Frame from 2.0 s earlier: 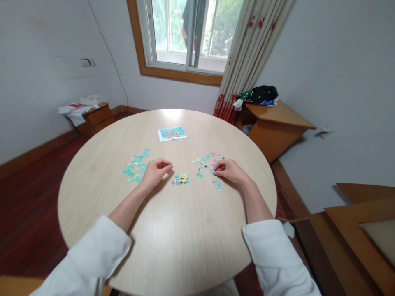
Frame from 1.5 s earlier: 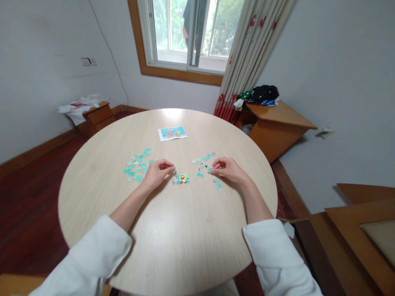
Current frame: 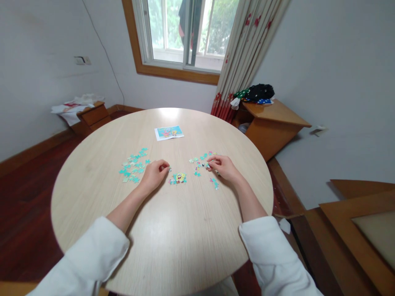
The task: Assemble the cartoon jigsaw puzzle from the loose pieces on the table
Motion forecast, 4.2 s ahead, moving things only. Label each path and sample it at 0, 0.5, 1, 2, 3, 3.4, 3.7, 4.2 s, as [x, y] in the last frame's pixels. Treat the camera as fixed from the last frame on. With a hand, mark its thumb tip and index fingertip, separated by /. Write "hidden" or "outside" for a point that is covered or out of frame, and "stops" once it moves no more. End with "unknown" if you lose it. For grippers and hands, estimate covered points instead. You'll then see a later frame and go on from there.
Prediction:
turquoise and pale green puzzle piece: [208, 164] [212, 160] [215, 160] [230, 157] [230, 158] [230, 158] [230, 158] hidden
right hand: [207, 163]/[207, 163] [212, 160]/[210, 159] [217, 158]/[215, 158] [233, 157]/[232, 155] [234, 157]/[232, 155] [234, 157]/[232, 155] [234, 158]/[232, 155] [228, 161]/[225, 160]

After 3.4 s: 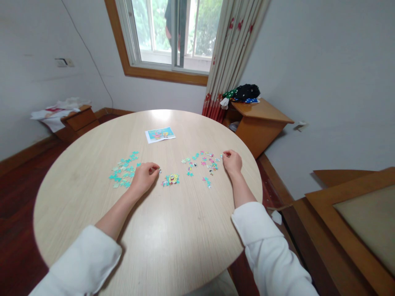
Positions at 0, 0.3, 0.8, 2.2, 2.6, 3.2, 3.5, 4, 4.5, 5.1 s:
turquoise patterned puzzle piece: [209, 184] [209, 184] [209, 184] [188, 173] [171, 163] [169, 166] stops
right hand: [225, 156]/[223, 154] [225, 156]/[223, 154] [219, 159]/[217, 159] [186, 177]/[187, 177] [166, 166]/[165, 161] [167, 167]/[170, 164] [168, 165]/[172, 164] [170, 165]/[171, 162] [169, 166]/[171, 164] [166, 168]/[170, 166]

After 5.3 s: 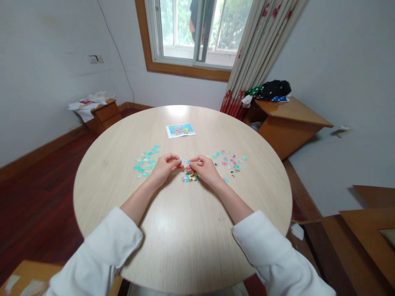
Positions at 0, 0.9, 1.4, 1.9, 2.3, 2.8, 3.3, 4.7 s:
turquoise patterned puzzle piece: [188, 163] [192, 159] [193, 161] [191, 164] [188, 166] [183, 170] [183, 171] [196, 162]
left hand: [183, 161]/[179, 161] [182, 164]/[183, 165] [179, 166]/[181, 166] stops
right hand: [186, 164]/[190, 163] [192, 159]/[194, 160] [192, 161]/[189, 158] [189, 163]/[192, 162] [189, 165]/[189, 164] [184, 171]/[180, 171] [184, 173]/[179, 172] [196, 161]/[193, 161]

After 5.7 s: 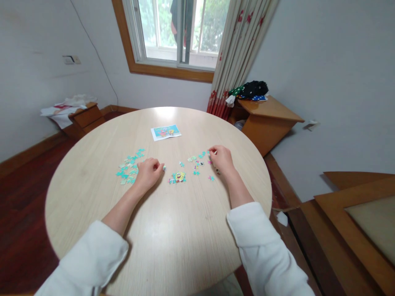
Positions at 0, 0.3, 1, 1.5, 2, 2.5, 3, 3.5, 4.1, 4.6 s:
left hand: [162, 165]/[159, 171] [160, 164]/[155, 171] [161, 163]/[156, 170] [169, 171]/[168, 172] [174, 180]/[175, 180] [176, 184]/[176, 184] [170, 173]/[167, 176] [168, 170]/[165, 172] [168, 169]/[164, 172] [159, 160]/[157, 167]
right hand: [212, 153]/[208, 152] [231, 156]/[229, 155] [222, 159]/[224, 160] [222, 160]/[224, 159] [221, 160]/[223, 157] [223, 158]/[223, 158] [208, 153]/[208, 154] [205, 158]/[205, 158] [206, 158]/[205, 158] [202, 165]/[201, 163]

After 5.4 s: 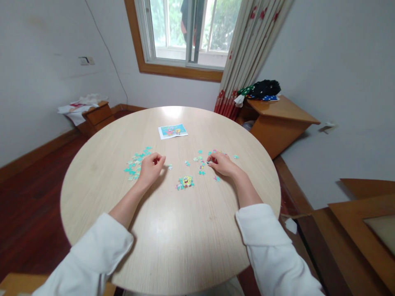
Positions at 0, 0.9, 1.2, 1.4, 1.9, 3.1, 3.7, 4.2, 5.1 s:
dark blue and white puzzle piece: [207, 164] [207, 162] [207, 161] [207, 161] [206, 160] [182, 179] [188, 188] [190, 190] [184, 192]
left hand: [164, 158]/[162, 165] [164, 158]/[161, 165] [164, 158]/[162, 165] [164, 158]/[162, 165] [167, 159]/[164, 165] [184, 181]/[180, 181] [186, 183]/[181, 183] [182, 180]/[181, 179] [181, 184]/[180, 184]
right hand: [209, 164]/[207, 163] [209, 164]/[206, 163] [206, 162]/[208, 161] [207, 163]/[208, 163] [206, 161]/[205, 161] [182, 180]/[183, 180] [186, 188]/[187, 186] [191, 190]/[192, 190] [185, 191]/[187, 193]

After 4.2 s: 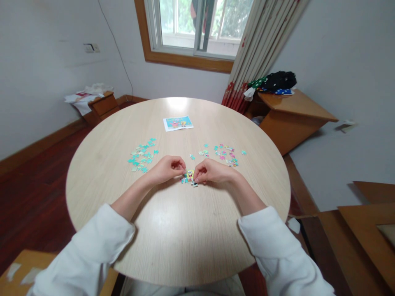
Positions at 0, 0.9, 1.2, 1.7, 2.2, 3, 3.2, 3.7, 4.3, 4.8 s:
left hand: [186, 173]/[185, 173] [185, 177]/[184, 178] [186, 178]/[185, 178] [185, 178]/[184, 178] [186, 177]/[184, 178] [186, 177]/[184, 178] [186, 177]/[184, 178] [187, 181]/[185, 180] [188, 177]/[185, 178] [190, 182]/[178, 177]
right hand: [195, 184]/[196, 184] [189, 185]/[191, 186] [188, 185]/[190, 186] [191, 185]/[190, 185] [190, 186]/[188, 186] [192, 182]/[191, 183] [193, 182]/[194, 183] [192, 182]/[196, 182] [189, 181]/[198, 178] [211, 153]/[216, 157]

